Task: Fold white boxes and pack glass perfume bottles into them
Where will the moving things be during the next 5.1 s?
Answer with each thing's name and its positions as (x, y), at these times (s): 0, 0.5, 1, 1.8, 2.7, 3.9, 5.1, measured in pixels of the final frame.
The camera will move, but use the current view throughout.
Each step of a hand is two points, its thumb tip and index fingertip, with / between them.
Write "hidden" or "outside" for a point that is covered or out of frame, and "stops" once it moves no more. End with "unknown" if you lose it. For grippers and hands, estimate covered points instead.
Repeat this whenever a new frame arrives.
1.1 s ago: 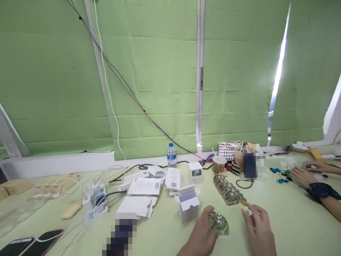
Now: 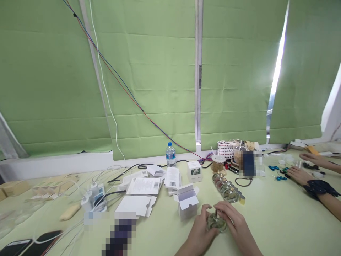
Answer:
round glass perfume bottle: (216, 223) (217, 222) (210, 199) (187, 203) hidden hidden hidden
small silver bottle cap: (217, 213) (219, 205) (222, 196) hidden hidden hidden hidden
left hand: (215, 234)/(214, 210) (212, 232)/(215, 213) (187, 206)/(179, 194) (188, 213)/(185, 196) (188, 210)/(184, 195) (189, 203)/(175, 193) (187, 200)/(180, 197)
right hand: (221, 212)/(214, 210) (222, 222)/(212, 210) (219, 204)/(215, 196) (201, 206)/(188, 201) (185, 202)/(187, 201) (191, 205)/(188, 196) (200, 198)/(199, 192)

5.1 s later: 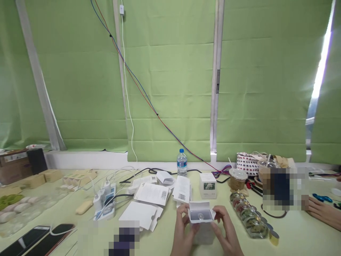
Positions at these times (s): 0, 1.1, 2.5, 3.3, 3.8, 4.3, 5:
left hand: (197, 220)/(189, 214) (196, 222)/(188, 213) (192, 218)/(193, 216) (193, 221)/(199, 223) stops
right hand: (215, 221)/(212, 212) (216, 213)/(211, 210) (212, 215)/(206, 216) (212, 216)/(204, 215) (213, 216)/(205, 216) (212, 221)/(204, 215) (210, 225)/(204, 214)

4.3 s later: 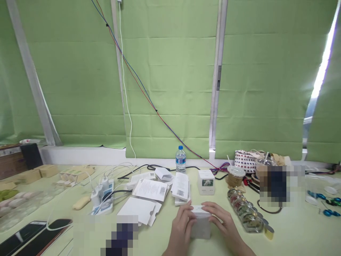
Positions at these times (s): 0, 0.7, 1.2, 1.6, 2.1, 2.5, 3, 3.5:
left hand: (190, 218)/(196, 222) (189, 218)/(196, 221) (190, 217)/(195, 217) (191, 217)/(193, 217) (190, 212)/(188, 212) (189, 212)/(190, 216) (197, 219)/(192, 211) (200, 235)/(201, 209)

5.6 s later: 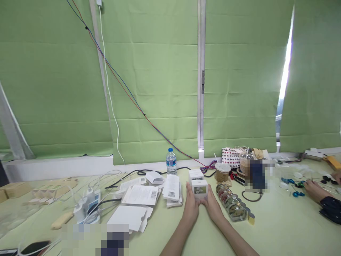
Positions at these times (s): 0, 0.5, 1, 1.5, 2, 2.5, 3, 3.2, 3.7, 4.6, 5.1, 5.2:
white box with yellow flower picture: (172, 187) (172, 187) (172, 187) (172, 187) (171, 189) (187, 249) stops
plain white cardboard insert: hidden hidden hidden hidden hidden (174, 190) (174, 190) (173, 190) (166, 186) (188, 212) (199, 200) (195, 209)
left hand: (199, 203)/(187, 183) (198, 197)/(188, 179) (201, 201)/(191, 187) (176, 218)/(184, 204) (169, 207)/(172, 192) (169, 201)/(172, 198) (177, 209)/(178, 207) (177, 208)/(176, 203) (174, 209)/(172, 192) (176, 204)/(178, 209) (185, 219)/(187, 213) (182, 214)/(185, 209)

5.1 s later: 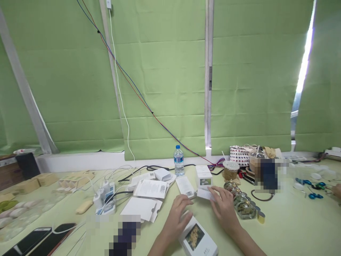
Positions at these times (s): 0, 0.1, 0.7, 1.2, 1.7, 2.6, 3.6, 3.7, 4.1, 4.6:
white box with yellow flower picture: (196, 237) (196, 237) (198, 236) (203, 215) (201, 221) (190, 204) (194, 218) (194, 217) (196, 218) (200, 222)
plain white cardboard insert: (207, 194) (203, 202) (212, 198) stops
left hand: (192, 212)/(195, 206) (190, 207)/(193, 202) (180, 203)/(177, 212) (186, 198)/(184, 197) (190, 203)/(186, 197) (180, 194)/(172, 187) (193, 211)/(191, 201) (192, 211)/(192, 203) (193, 210)/(191, 200) (200, 217)/(198, 205)
right hand: (213, 199)/(208, 189) (211, 201)/(205, 196) (197, 221)/(194, 225) (206, 199)/(201, 191) (202, 206)/(196, 196) (208, 200)/(201, 191) (205, 208)/(201, 201) (206, 209)/(201, 203) (208, 206)/(204, 193) (212, 202)/(201, 202)

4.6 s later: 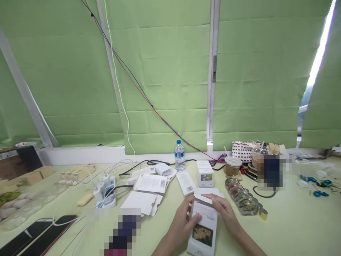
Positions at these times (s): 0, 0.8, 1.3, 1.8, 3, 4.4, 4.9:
white box with yellow flower picture: (202, 229) (200, 231) (201, 231) (201, 230) (200, 233) (195, 227) (190, 214)
left hand: (200, 214)/(198, 201) (197, 211)/(196, 202) (198, 214)/(195, 204) (197, 212)/(197, 203) (194, 208)/(196, 205) (191, 200)/(191, 200) (187, 201)/(186, 211)
right hand: (212, 199)/(202, 198) (208, 202)/(198, 198) (206, 204)/(198, 199) (206, 202)/(198, 198) (207, 205)/(198, 203) (209, 205)/(197, 200) (203, 217)/(196, 204)

